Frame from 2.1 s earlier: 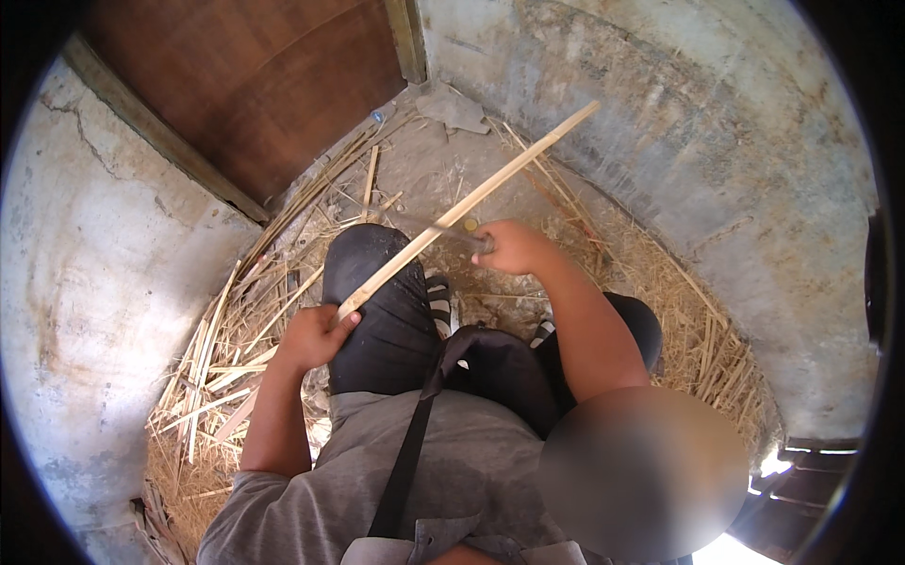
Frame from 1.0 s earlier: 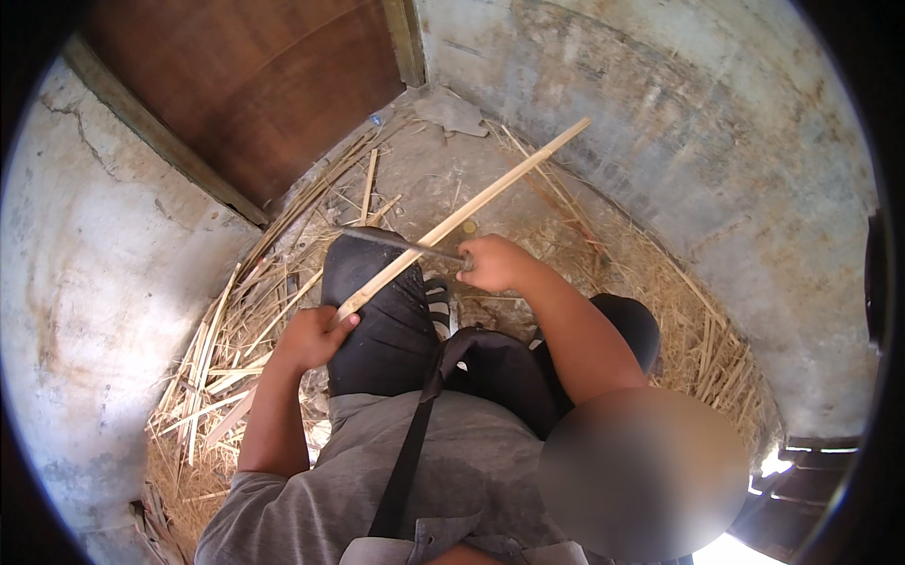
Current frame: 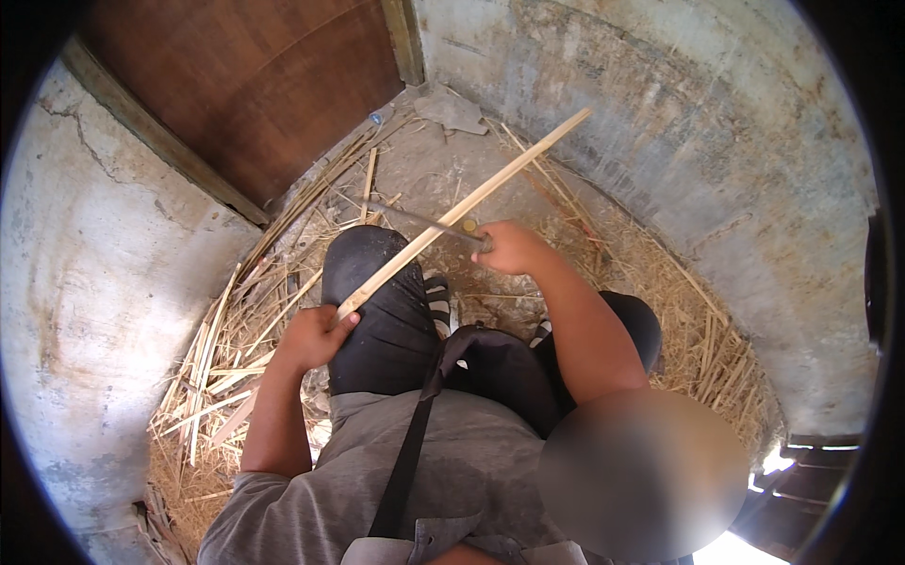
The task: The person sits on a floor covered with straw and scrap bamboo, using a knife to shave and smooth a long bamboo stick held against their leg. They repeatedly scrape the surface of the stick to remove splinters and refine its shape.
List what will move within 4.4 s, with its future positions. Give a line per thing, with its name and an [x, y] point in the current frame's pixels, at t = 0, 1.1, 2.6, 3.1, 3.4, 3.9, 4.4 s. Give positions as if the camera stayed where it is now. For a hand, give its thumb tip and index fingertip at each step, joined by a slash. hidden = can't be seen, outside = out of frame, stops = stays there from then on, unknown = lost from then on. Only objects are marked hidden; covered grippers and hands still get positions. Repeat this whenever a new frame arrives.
long-bladed knife: [431, 223] [446, 199] [471, 196] [453, 198] [419, 227] [450, 197] [404, 243]
right hand: [477, 259]/[482, 239] [487, 250]/[494, 229] [491, 242]/[501, 222] [487, 251]/[496, 228] [468, 269]/[472, 245] [489, 248]/[496, 228] [468, 270]/[471, 248]

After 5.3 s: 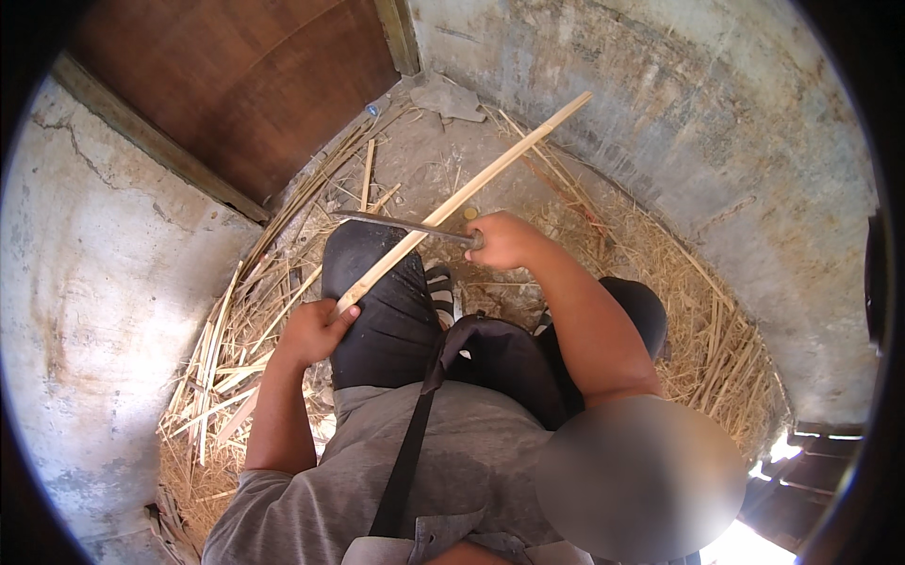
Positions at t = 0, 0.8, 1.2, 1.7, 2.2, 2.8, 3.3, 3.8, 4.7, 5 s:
long-bladed knife: [409, 226] [414, 212] [424, 208] [419, 224] [396, 241] [398, 247] [451, 195] [476, 179] [464, 180] [401, 236]
right hand: [471, 258]/[472, 236] [475, 251]/[478, 231] [479, 246]/[483, 226] [481, 242]/[483, 222] [468, 257]/[470, 238] [464, 265]/[468, 245] [487, 242]/[492, 219] [496, 228]/[506, 210] [491, 232]/[501, 209] [462, 264]/[466, 241]

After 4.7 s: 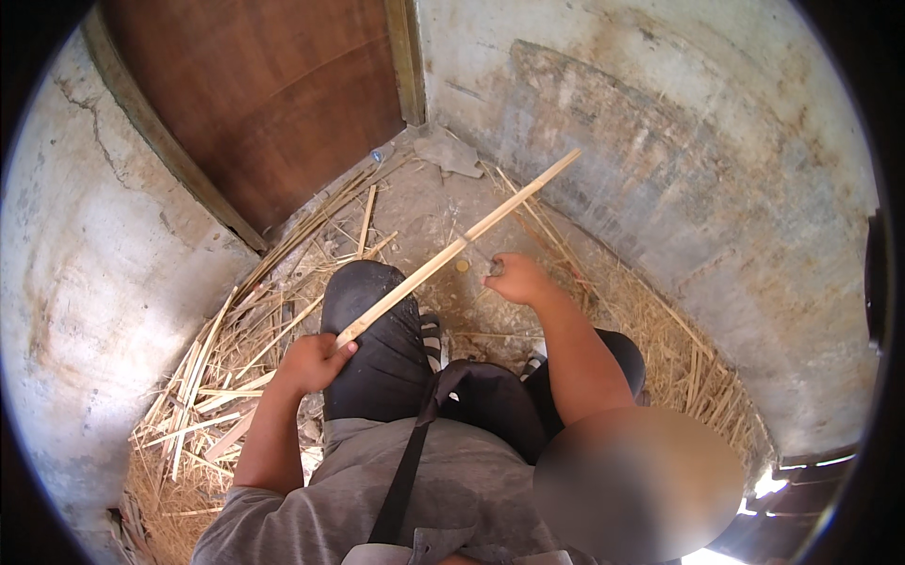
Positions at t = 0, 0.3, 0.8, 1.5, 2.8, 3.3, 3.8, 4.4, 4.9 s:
long-bladed knife: [461, 234] [400, 281] [445, 241] [431, 256] [427, 261] [459, 241] [414, 271] [428, 255] [421, 256]
right hand: [483, 284]/[493, 263] [454, 312]/[459, 292] [479, 291]/[488, 270] [473, 298]/[479, 277] [471, 303]/[475, 281] [485, 290]/[495, 269] [464, 308]/[466, 286] [473, 301]/[478, 279] [472, 299]/[476, 279]

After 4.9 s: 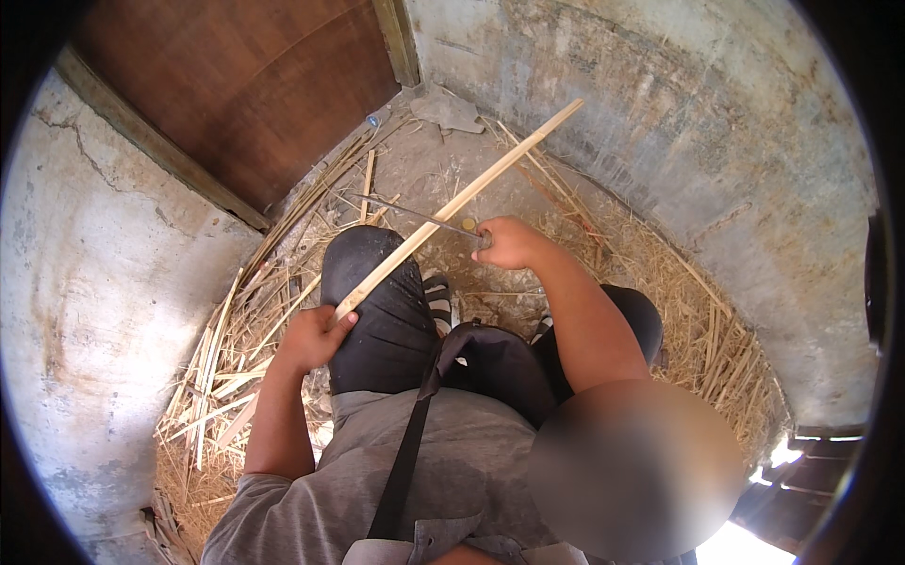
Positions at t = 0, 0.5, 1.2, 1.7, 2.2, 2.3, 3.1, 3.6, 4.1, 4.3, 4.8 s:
long-bladed knife: [420, 216] [430, 213] [423, 218] [418, 218] [419, 217] [418, 216] [412, 231] [435, 201] [461, 186] [425, 208] [458, 184]
right hand: [476, 258]/[480, 236] [480, 256]/[483, 234] [479, 256]/[481, 234] [477, 257]/[479, 239] [476, 258]/[478, 238] [475, 258]/[478, 238] [470, 262]/[469, 241] [483, 250]/[484, 228] [491, 238]/[495, 219] [474, 253]/[474, 232] [491, 237]/[498, 219]

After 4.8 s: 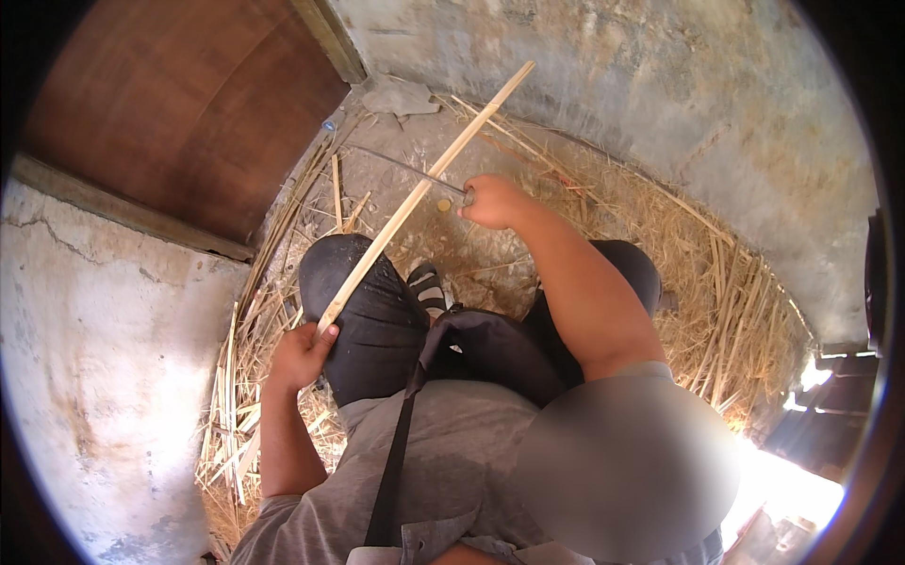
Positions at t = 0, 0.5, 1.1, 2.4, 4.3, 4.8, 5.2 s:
long bamboo stick: [387, 232] [386, 232] [385, 234] [384, 236] [389, 259] stops
long-bladed knife: [414, 171] [379, 224] [367, 236] [379, 230] [395, 240] [380, 256] [419, 197]
left hand: [334, 328]/[320, 350] [334, 331]/[320, 352] [332, 329]/[319, 352] [337, 330]/[320, 352] [337, 356]/[330, 375] [332, 351]/[328, 369] [333, 348]/[331, 367]
right hand: [460, 216]/[464, 195] [445, 241]/[443, 220] [440, 249]/[436, 228] [450, 241]/[446, 218] [453, 249]/[455, 225] [448, 259]/[449, 234] [463, 230]/[467, 206]

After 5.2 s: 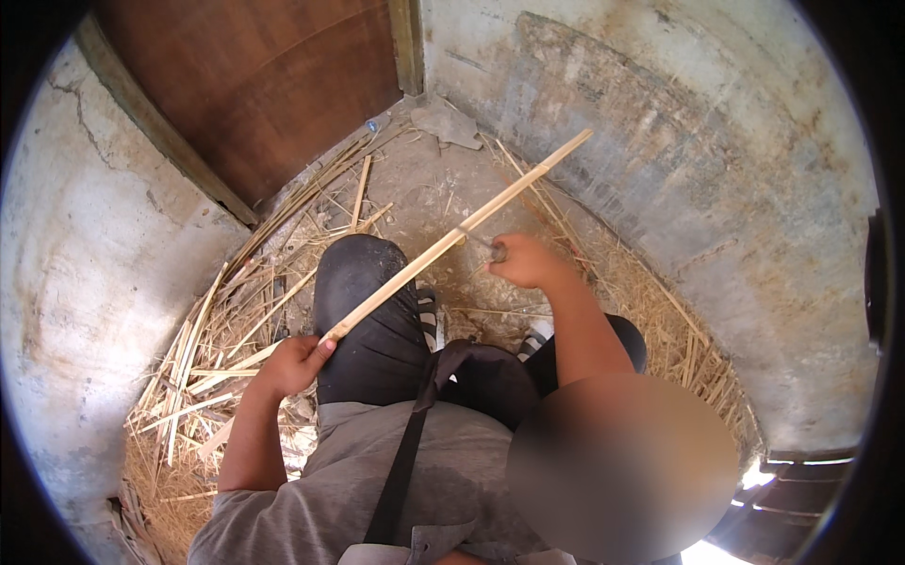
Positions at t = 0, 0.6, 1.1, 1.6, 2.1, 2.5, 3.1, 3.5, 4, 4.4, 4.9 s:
long bamboo stick: [409, 273] [408, 270] [406, 270] [406, 271] [407, 270] [406, 270] [409, 266] [409, 266] [404, 267] [377, 275] [245, 292]
long-bladed knife: [455, 226] [459, 222] [448, 230] [412, 249] [457, 209] [425, 231] [426, 227] [412, 238] [437, 235] [524, 184] [511, 187]
left hand: [333, 342]/[321, 360] [334, 343]/[320, 358] [335, 342]/[318, 359] [336, 341]/[319, 358] [335, 341]/[320, 357] [335, 341]/[320, 358] [336, 342]/[321, 359] [336, 343]/[319, 359] [333, 352]/[316, 365] [303, 368]/[287, 383] [220, 357]/[212, 373]
right hand: [487, 270]/[495, 249] [486, 268]/[494, 245] [481, 270]/[488, 250] [466, 287]/[470, 263] [492, 263]/[503, 241] [473, 278]/[480, 256] [471, 276]/[479, 256] [464, 282]/[469, 260] [479, 273]/[488, 252] [532, 227]/[549, 217] [524, 242]/[539, 237]

